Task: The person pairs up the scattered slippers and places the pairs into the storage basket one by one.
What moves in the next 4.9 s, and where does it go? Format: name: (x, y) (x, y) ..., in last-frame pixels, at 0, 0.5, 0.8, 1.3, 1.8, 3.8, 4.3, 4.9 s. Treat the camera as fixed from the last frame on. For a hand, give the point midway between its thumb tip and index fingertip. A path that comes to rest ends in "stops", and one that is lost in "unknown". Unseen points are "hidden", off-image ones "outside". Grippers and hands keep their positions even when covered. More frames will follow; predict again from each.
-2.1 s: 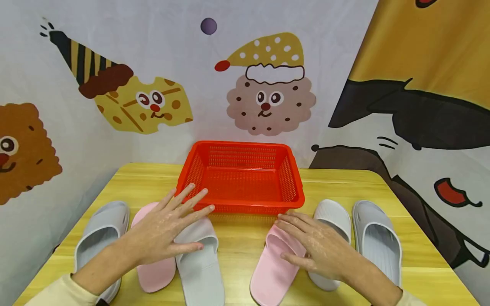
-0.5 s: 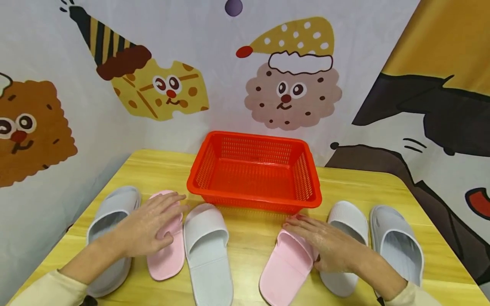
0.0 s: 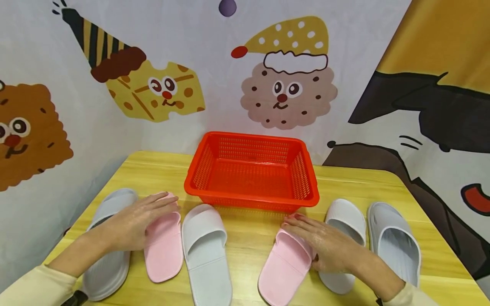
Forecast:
pink slipper: (163, 240) (163, 240) (163, 240) (163, 240) (161, 243) hidden hidden (232, 248)
pink slipper: (286, 264) (286, 264) (286, 264) (286, 264) (284, 268) (278, 255) (280, 252) (277, 249)

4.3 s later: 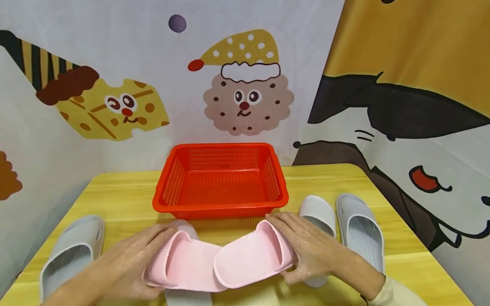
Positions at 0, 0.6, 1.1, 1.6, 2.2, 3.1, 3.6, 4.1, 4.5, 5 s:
pink slipper: hidden (194, 260) (194, 259) (196, 257) (197, 260) (201, 261) (202, 260) (205, 261) (210, 263) (212, 263)
right hand: (275, 247) (271, 247) (270, 249) (269, 249) (264, 252) (260, 253) (260, 254) (258, 255) (255, 256) (253, 256)

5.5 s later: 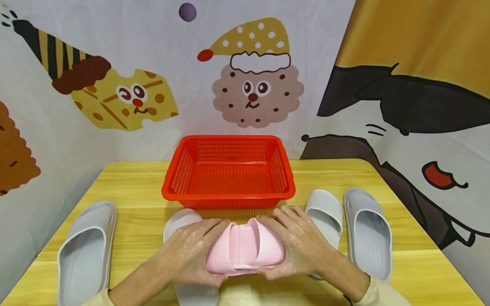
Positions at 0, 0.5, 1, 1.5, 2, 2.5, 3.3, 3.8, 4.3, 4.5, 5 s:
pink slipper: (220, 252) (223, 252) (223, 252) (225, 252) (225, 252) (227, 252) stops
left hand: (228, 251) (230, 252) (231, 252) (233, 251) (235, 252) (236, 251) stops
right hand: (259, 246) (258, 247) (255, 248) (255, 247) (254, 247) (252, 247) (251, 247) (250, 246) (249, 242) stops

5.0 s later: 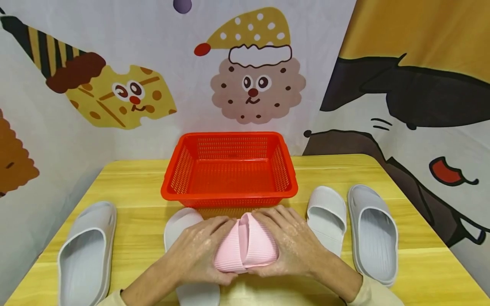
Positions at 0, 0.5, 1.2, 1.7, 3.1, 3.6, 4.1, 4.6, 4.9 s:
pink slipper: (230, 252) (229, 253) (227, 255) (226, 258) (224, 256) (224, 255) (221, 250) (220, 242) (220, 234)
pink slipper: (254, 241) (256, 243) (259, 245) (260, 248) (257, 245) (256, 244) (254, 239) (252, 233) (254, 226)
left hand: (238, 249) (235, 251) (235, 254) (236, 257) (233, 256) (232, 254) (229, 248) (227, 241) (228, 233)
right hand: (252, 243) (258, 219) (269, 198) (272, 193) (284, 182) stops

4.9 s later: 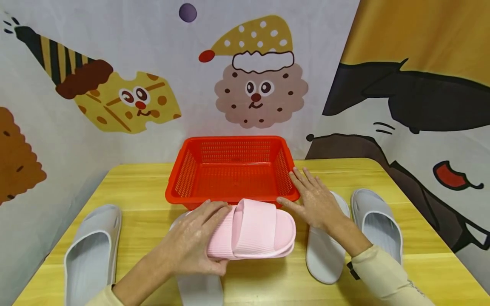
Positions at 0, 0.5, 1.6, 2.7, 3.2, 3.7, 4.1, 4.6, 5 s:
pink slipper: (224, 236) (218, 226) (222, 209) (223, 184) (224, 176) (224, 171) (226, 172) (231, 172) (232, 173)
pink slipper: (257, 229) (252, 217) (253, 199) (249, 174) (248, 166) (246, 161) (247, 164) (251, 165) (251, 167)
left hand: (231, 235) (227, 225) (229, 206) (230, 183) (229, 175) (228, 170) (230, 171) (233, 172) (234, 173)

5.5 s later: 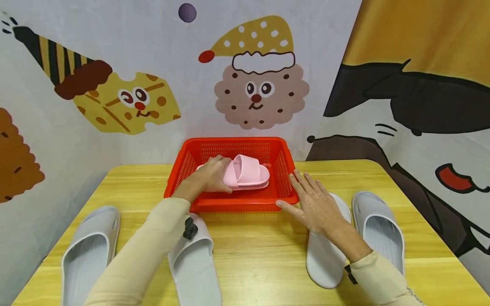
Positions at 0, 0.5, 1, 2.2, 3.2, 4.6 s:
left hand: (233, 176) (230, 180) (236, 181) (234, 187) (233, 179) (211, 228)
right hand: (287, 189) (286, 189) (287, 189) (287, 189) (286, 188) (309, 225)

